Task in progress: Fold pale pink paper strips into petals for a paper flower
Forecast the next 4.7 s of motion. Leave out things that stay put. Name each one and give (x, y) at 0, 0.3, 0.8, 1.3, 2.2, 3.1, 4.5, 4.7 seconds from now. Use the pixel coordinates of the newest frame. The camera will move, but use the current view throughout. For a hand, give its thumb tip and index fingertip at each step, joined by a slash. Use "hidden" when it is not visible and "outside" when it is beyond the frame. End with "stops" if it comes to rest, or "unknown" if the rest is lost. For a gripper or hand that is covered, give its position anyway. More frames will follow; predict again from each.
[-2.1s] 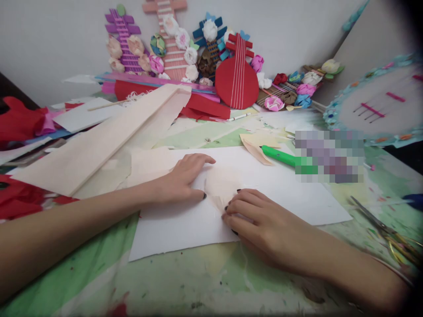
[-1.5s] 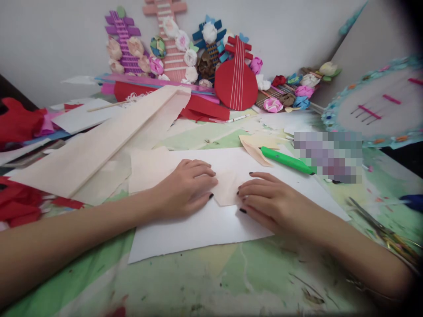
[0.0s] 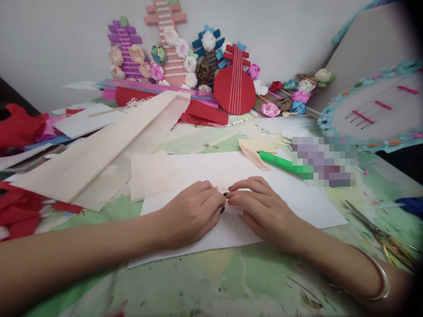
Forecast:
small pale pink paper petal: (225, 195) (225, 196) (225, 201) (224, 201) (222, 202) (222, 203) (222, 200) (222, 200)
left hand: (222, 207)/(222, 212) (216, 207)/(222, 209) (212, 213)/(220, 222) (214, 204)/(220, 210) (211, 204)/(217, 207) (211, 203)/(216, 209) (214, 212)/(223, 221) (215, 215)/(225, 223)
right hand: (240, 205)/(227, 206) (242, 199)/(234, 203) (246, 208)/(233, 214) (241, 208)/(227, 214) stops

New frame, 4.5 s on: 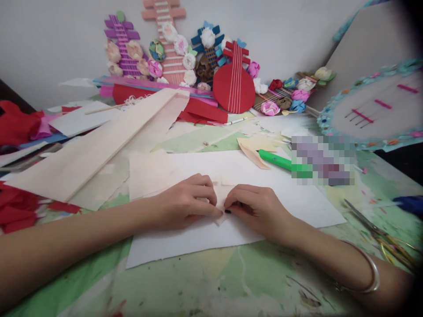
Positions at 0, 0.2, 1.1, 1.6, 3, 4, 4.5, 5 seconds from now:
left hand: (214, 211)/(223, 221) (214, 215)/(225, 223) (216, 217)/(223, 224) (214, 219)/(227, 230) (202, 213)/(215, 217) (196, 197)/(214, 163) (211, 209)/(222, 173) (205, 207)/(216, 167)
right hand: (232, 204)/(226, 211) (232, 204)/(226, 211) (241, 203)/(235, 203) (234, 208)/(234, 207) (233, 240)/(224, 237) (235, 240)/(225, 239) (221, 239)/(212, 225) (226, 236)/(223, 235)

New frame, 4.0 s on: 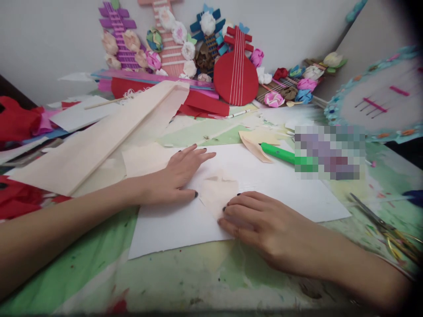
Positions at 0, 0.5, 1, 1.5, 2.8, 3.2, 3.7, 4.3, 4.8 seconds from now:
small pale pink paper petal: (218, 194) (218, 191) (216, 192) (217, 197) (223, 180) (221, 184) (222, 182) (225, 186) (225, 182)
left hand: (197, 191)/(214, 156) (212, 203)/(223, 167) (206, 200)/(217, 161) (199, 199)/(217, 164) (208, 181)/(207, 186) (207, 180)/(205, 187) (209, 181)/(207, 188) (208, 192)/(211, 197) (209, 190)/(213, 190)
right hand: (235, 233)/(225, 232) (222, 232)/(212, 218) (226, 229)/(224, 228) (236, 227)/(240, 233) (242, 189)/(237, 191) (237, 192)/(237, 189) (238, 191)/(239, 194) (245, 191)/(240, 195) (248, 190)/(244, 190)

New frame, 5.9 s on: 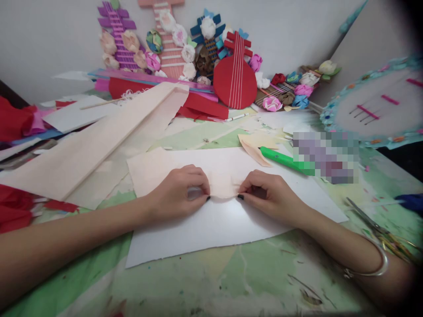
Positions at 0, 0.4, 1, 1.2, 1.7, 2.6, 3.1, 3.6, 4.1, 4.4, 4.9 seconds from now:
left hand: (204, 193)/(209, 197) (209, 191)/(207, 195) (207, 191)/(207, 195) (208, 191)/(206, 197) (208, 193)/(218, 196) (206, 216)/(216, 209) (205, 215)/(211, 210) (203, 214)/(200, 211) (205, 214)/(221, 200) (207, 216)/(221, 204) (198, 215)/(207, 209)
right hand: (244, 195)/(241, 196) (242, 192)/(241, 194) (242, 192)/(243, 195) (242, 192)/(243, 195) (243, 193)/(235, 195) (239, 209)/(235, 208) (240, 207)/(239, 211) (245, 205)/(247, 216) (235, 209)/(226, 202) (238, 207)/(234, 207) (243, 201)/(244, 210)

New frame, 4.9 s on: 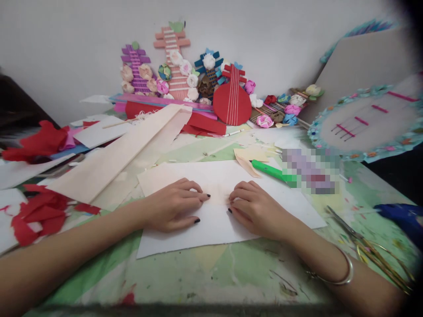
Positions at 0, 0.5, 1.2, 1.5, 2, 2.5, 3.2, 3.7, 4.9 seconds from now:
left hand: (196, 218)/(204, 213) (196, 224)/(202, 212) (201, 204)/(215, 201) (197, 191)/(207, 192) (205, 205)/(205, 197) (202, 193)/(204, 196) (208, 189)/(209, 195) (209, 204)/(204, 198) (206, 198)/(207, 203)
right hand: (233, 207)/(235, 215) (232, 203)/(230, 204) (231, 202)/(222, 197) (235, 194)/(224, 191) (225, 207)/(224, 201) (226, 203)/(225, 196) (226, 203)/(226, 195) (234, 194)/(230, 199) (234, 198)/(226, 199)

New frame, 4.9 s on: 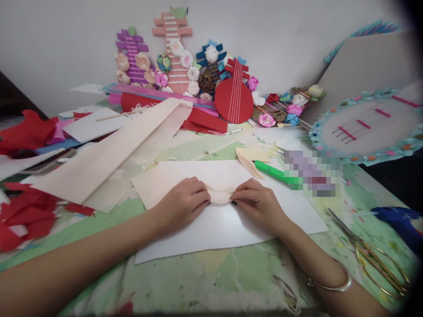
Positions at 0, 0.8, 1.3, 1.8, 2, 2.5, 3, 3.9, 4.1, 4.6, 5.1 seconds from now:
small pale pink paper petal: (220, 195) (221, 192) (220, 191) (219, 192) (219, 192) (220, 191) (219, 192) (216, 192) (215, 192) (216, 191) (207, 186)
left hand: (208, 200)/(210, 204) (206, 194)/(205, 197) (206, 194)/(204, 198) (203, 193)/(203, 196) (203, 193)/(208, 192) (211, 201)/(214, 199) (208, 203)/(218, 199) (197, 196)/(203, 200) (198, 196)/(202, 201) (209, 195)/(205, 178) (204, 193)/(204, 180)
right hand: (237, 200)/(229, 201) (236, 198)/(235, 199) (237, 199)/(235, 197) (237, 202)/(228, 201) (236, 203)/(227, 201) (234, 205)/(228, 207) (233, 210)/(221, 204) (238, 207)/(232, 211) (240, 209)/(232, 212) (233, 194)/(231, 181) (215, 194)/(211, 176)

